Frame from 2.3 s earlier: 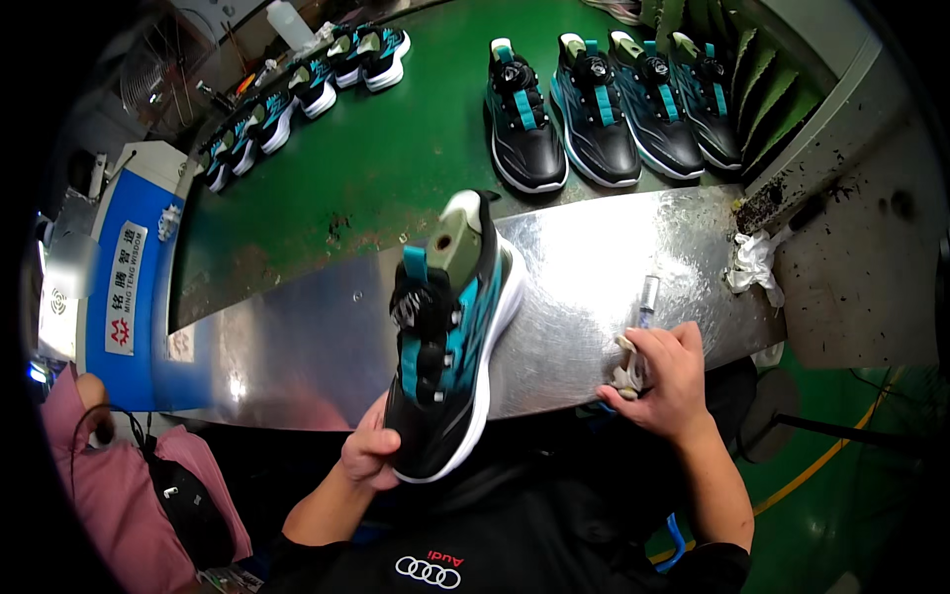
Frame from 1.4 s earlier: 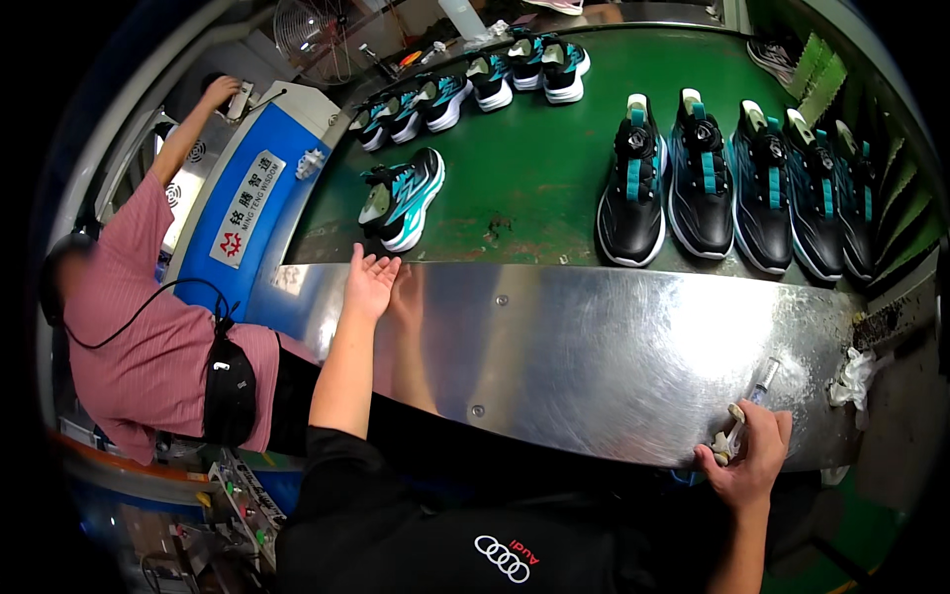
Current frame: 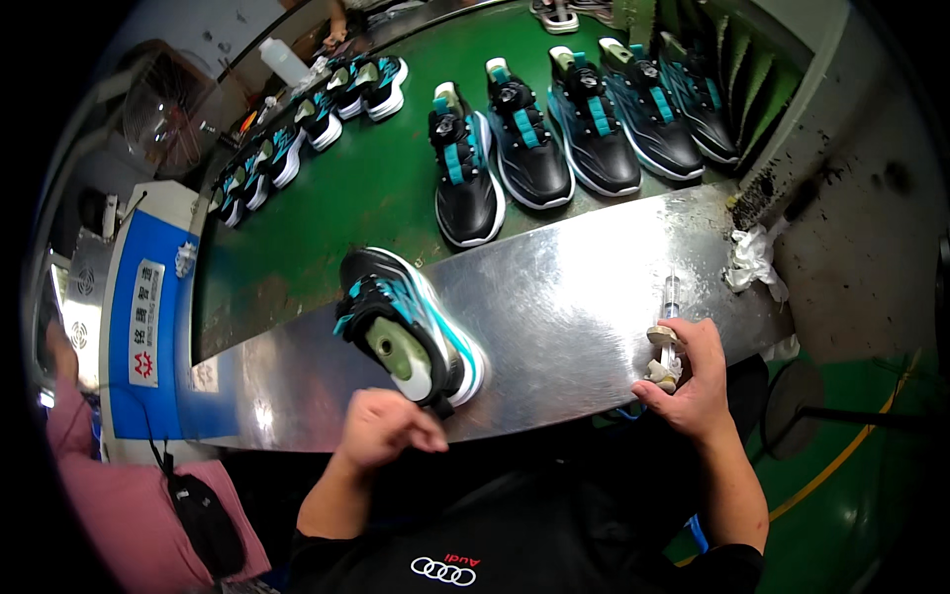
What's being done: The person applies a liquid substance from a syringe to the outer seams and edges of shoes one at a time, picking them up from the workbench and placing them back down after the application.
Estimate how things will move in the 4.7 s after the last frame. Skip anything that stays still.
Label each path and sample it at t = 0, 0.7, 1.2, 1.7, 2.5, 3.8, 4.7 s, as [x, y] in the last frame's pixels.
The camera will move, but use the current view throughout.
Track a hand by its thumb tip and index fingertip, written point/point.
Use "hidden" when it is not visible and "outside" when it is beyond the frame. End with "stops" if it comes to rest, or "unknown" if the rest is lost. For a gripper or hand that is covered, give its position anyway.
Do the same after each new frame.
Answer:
syringe with taped plunger: [668, 330] [675, 371] [576, 388] [480, 400] [528, 393] [568, 442] [585, 461]
black and teal sneaker: [411, 330] [427, 314] [469, 372] [480, 392] [467, 378] [445, 347] [448, 352]
left hand: [406, 407]/[422, 434] [373, 234]/[383, 229] [395, 365]/[396, 277] [425, 415]/[403, 317] [396, 373]/[391, 277] [348, 293]/[395, 259] [356, 264]/[391, 245]
right hand: [631, 387]/[664, 327] [648, 446]/[673, 366] [764, 522]/[599, 412] [672, 552]/[488, 433] [685, 532]/[540, 411] [641, 548]/[583, 461] [641, 558]/[594, 482]

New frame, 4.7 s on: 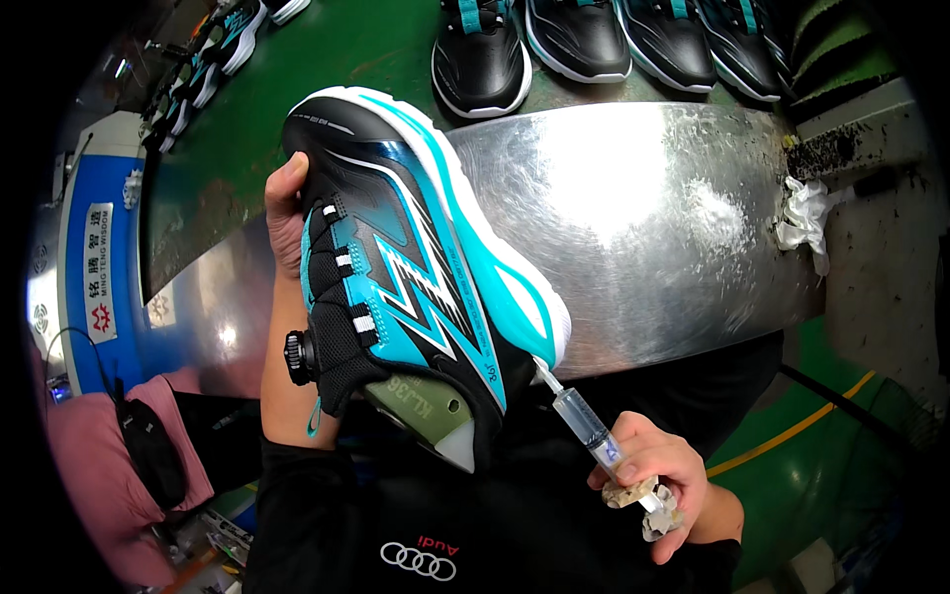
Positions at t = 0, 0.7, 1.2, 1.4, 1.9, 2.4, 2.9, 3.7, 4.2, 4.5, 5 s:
syringe with taped plunger: [600, 443] [569, 406] [560, 416] [556, 429] [569, 497] [661, 553] [697, 542] [673, 502] [670, 486] [732, 495] [693, 264]
black and teal sneaker: [419, 267] [388, 302] [414, 332] [433, 333] [435, 324] [494, 338] [534, 321] [545, 280] [556, 266] [520, 295] [428, 270]
left hand: [289, 153]/[341, 122] [270, 277]/[285, 249] [316, 405]/[327, 360] [347, 443]/[377, 378] [410, 474]/[460, 395] [531, 458]/[577, 425] [591, 425]/[625, 395] [624, 405]/[673, 366] [633, 392]/[679, 355] [574, 421]/[634, 394] [378, 411]/[426, 320]
right hand: [652, 569]/[611, 476] [583, 531]/[573, 432] [567, 544]/[560, 446] [563, 555]/[559, 461] outside/[567, 531] outside outside [593, 554]/[626, 540] [607, 537]/[627, 523] [618, 547]/[686, 541] [630, 339]/[685, 273]

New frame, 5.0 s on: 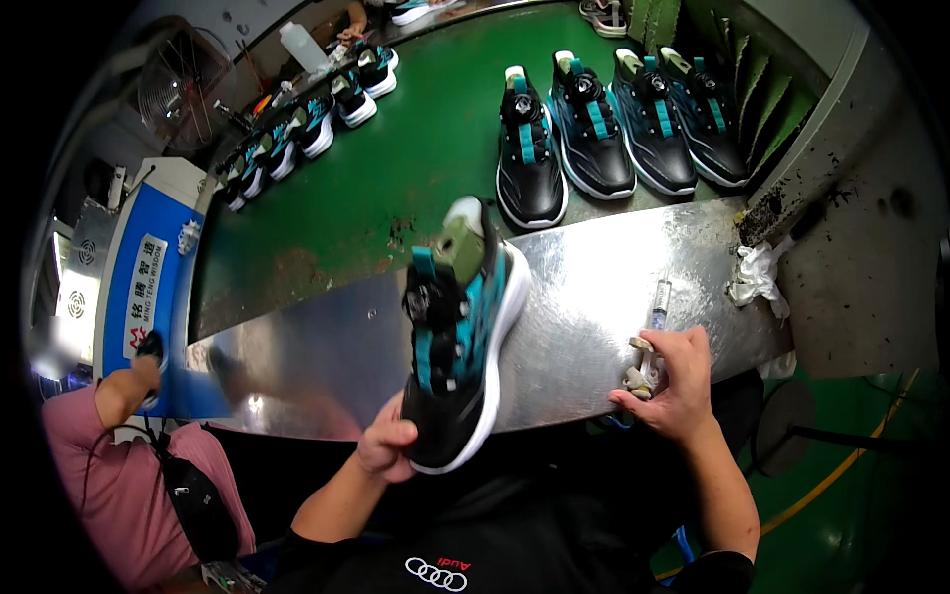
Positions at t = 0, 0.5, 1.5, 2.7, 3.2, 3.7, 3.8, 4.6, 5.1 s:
syringe with taped plunger: [653, 330] [657, 327] [663, 332] [677, 370] [652, 385] [526, 410] [518, 414] [480, 417] [491, 408]
black and teal sneaker: [460, 339] [469, 166] stops
black and teal sneaker: hidden [281, 251] [301, 275] [417, 316] [441, 339] [443, 376] [446, 382] [441, 387] [432, 380]
left hand: [415, 434]/[455, 382] [372, 311]/[387, 306] [247, 281]/[254, 302] [378, 231]/[389, 241] [367, 301]/[406, 240] [406, 397]/[399, 286] [408, 403]/[402, 290] [406, 411]/[397, 300] [397, 397]/[389, 289]
right hand: [611, 394]/[646, 337] [614, 387]/[650, 333] [620, 381]/[658, 333] [648, 411]/[678, 344] [706, 525]/[659, 375] [737, 569]/[536, 442] [731, 584]/[523, 439] outside/[481, 446] [622, 588]/[509, 434]

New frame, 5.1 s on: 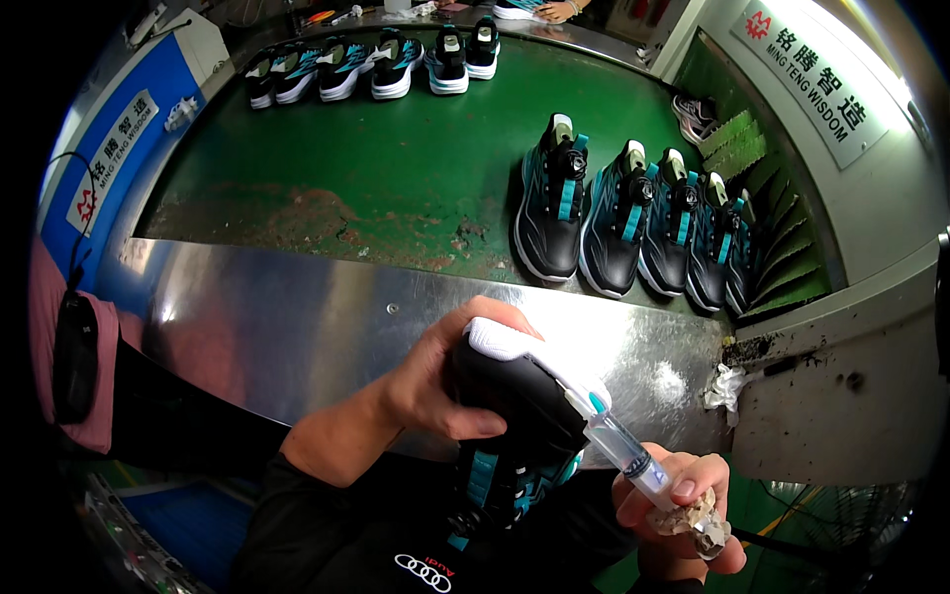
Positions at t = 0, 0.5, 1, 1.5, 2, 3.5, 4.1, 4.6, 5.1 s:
syringe with taped plunger: [644, 469] [637, 460] [618, 459] [598, 486] [589, 505] [563, 481] [573, 494] [598, 545] [646, 579]
black and teal sneaker: [522, 423] [515, 397] [503, 375] [501, 365] [500, 365] [417, 405] [467, 419] [483, 430] [533, 428]
left hand: [497, 437]/[520, 326] [475, 383]/[498, 293] [464, 332]/[502, 273] [445, 285]/[496, 269] [438, 266]/[487, 261] [319, 396]/[322, 391] [411, 516]/[428, 459] [455, 535]/[502, 494] [546, 518]/[574, 502]
right hand: [738, 564]/[676, 489] [720, 553]/[661, 474] [686, 554]/[634, 472] [656, 572]/[611, 499] [642, 586]/[606, 520] [565, 562]/[565, 495] [578, 584]/[578, 512] outside/[602, 572] outside

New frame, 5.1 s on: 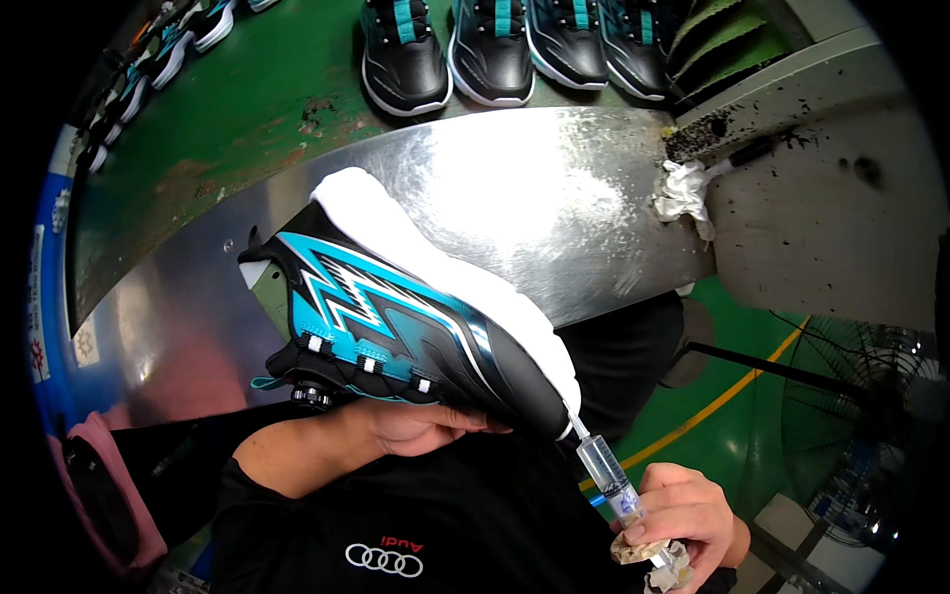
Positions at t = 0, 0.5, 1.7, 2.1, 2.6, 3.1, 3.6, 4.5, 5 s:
syringe with taped plunger: [620, 497] [624, 473] [585, 447] [604, 315] [567, 225] [565, 229] [567, 225] [584, 223] [586, 222]
black and teal sneaker: [413, 309] [434, 297] [435, 260] [326, 320] [293, 101] [366, 49] stops
left hand: [469, 422]/[504, 391] [500, 384]/[522, 352] [519, 356]/[555, 321] [311, 443]/[358, 378] [234, 199]/[258, 166] [324, 98]/[326, 114] [310, 203]/[317, 203] [483, 310]/[483, 305] [495, 317]/[458, 319]
right hand: outside/[622, 551] outside/[611, 533] [542, 500]/[551, 485] [542, 403]/[590, 329] [520, 296]/[557, 233] [517, 300]/[552, 238] [517, 292]/[557, 235] [522, 287]/[574, 229] [529, 285]/[580, 226]

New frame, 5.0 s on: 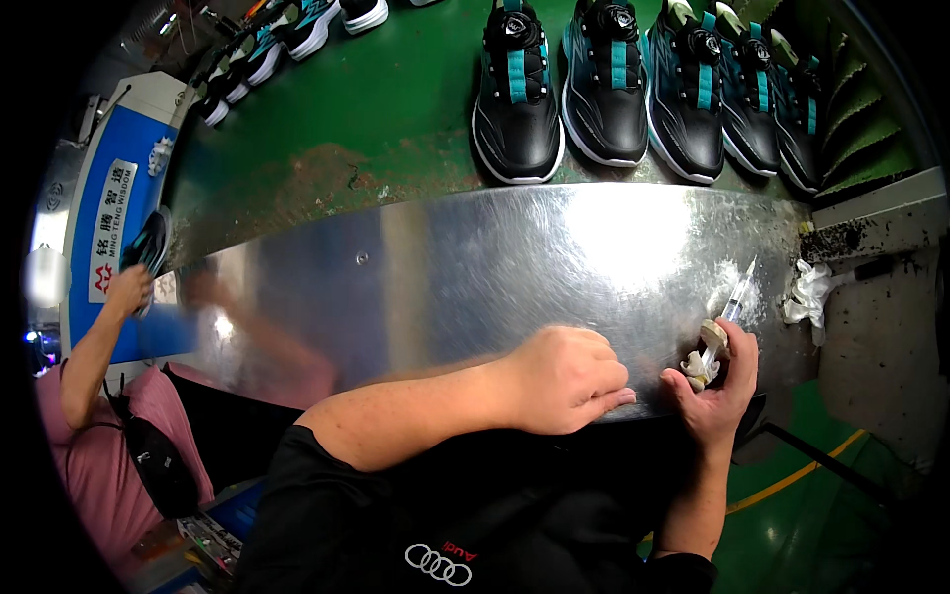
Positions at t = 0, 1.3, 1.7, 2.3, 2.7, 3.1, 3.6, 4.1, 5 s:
syringe with taped plunger: [724, 319] [709, 325] [712, 321] [716, 329] [712, 362] [710, 366] [734, 434] [708, 502] [651, 509]
black and teal sneaker: [145, 255] [229, 188] [214, 197] [480, 329] [403, 271] [423, 279] hidden [352, 478] [387, 443]
left hand: [625, 398]/[590, 392] [170, 247]/[183, 243] [169, 226]/[174, 233] [371, 379]/[374, 404] [289, 192]/[312, 182] [344, 130]/[375, 147] [373, 209]/[445, 172] [453, 383]/[462, 240] [452, 421]/[461, 270]
right hand: [659, 369]/[718, 322] [653, 369]/[705, 323] [657, 365]/[708, 324] [650, 382]/[705, 333] [673, 395]/[723, 319] [655, 418]/[708, 350] [686, 507]/[723, 392] unknown

